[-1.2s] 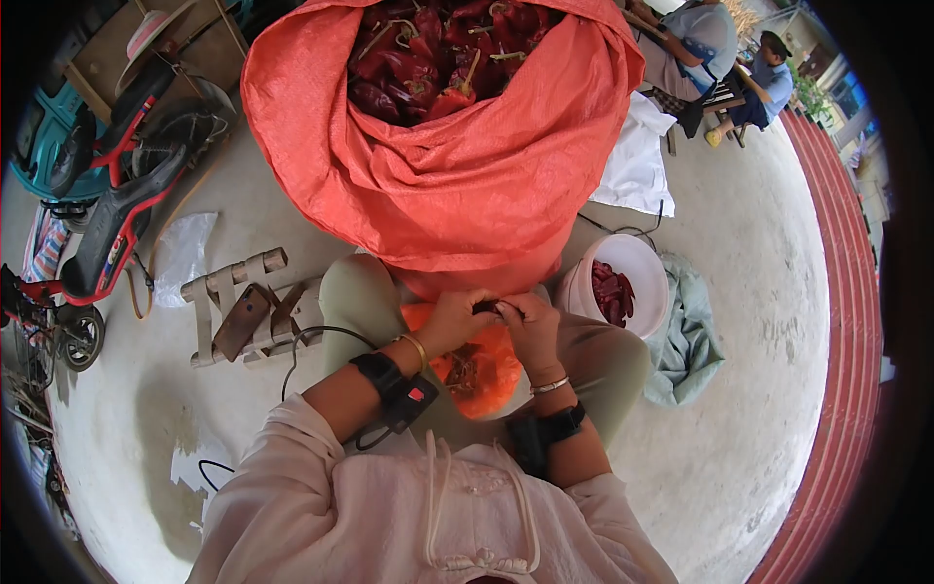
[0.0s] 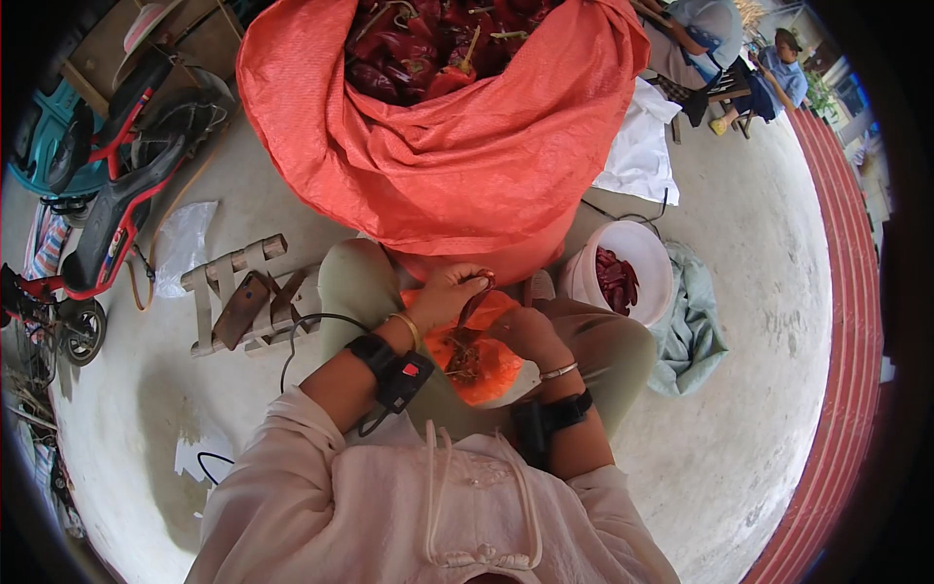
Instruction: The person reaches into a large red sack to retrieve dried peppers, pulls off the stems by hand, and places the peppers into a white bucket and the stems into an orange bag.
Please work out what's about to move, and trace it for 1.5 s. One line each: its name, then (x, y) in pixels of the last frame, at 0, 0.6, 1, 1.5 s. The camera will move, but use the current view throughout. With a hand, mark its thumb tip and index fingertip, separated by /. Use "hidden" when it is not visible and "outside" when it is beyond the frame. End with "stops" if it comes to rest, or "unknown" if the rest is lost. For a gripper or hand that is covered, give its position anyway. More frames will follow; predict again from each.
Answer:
dark red dried pepper: (473, 302) (607, 259) hidden hidden
left hand: (484, 279)/(491, 277) (491, 284)/(497, 269) (462, 221)/(472, 206) (439, 79)/(435, 50)
right hand: (489, 336)/(491, 327) (602, 268)/(591, 266) (541, 269)/(532, 269) (534, 277)/(526, 274)

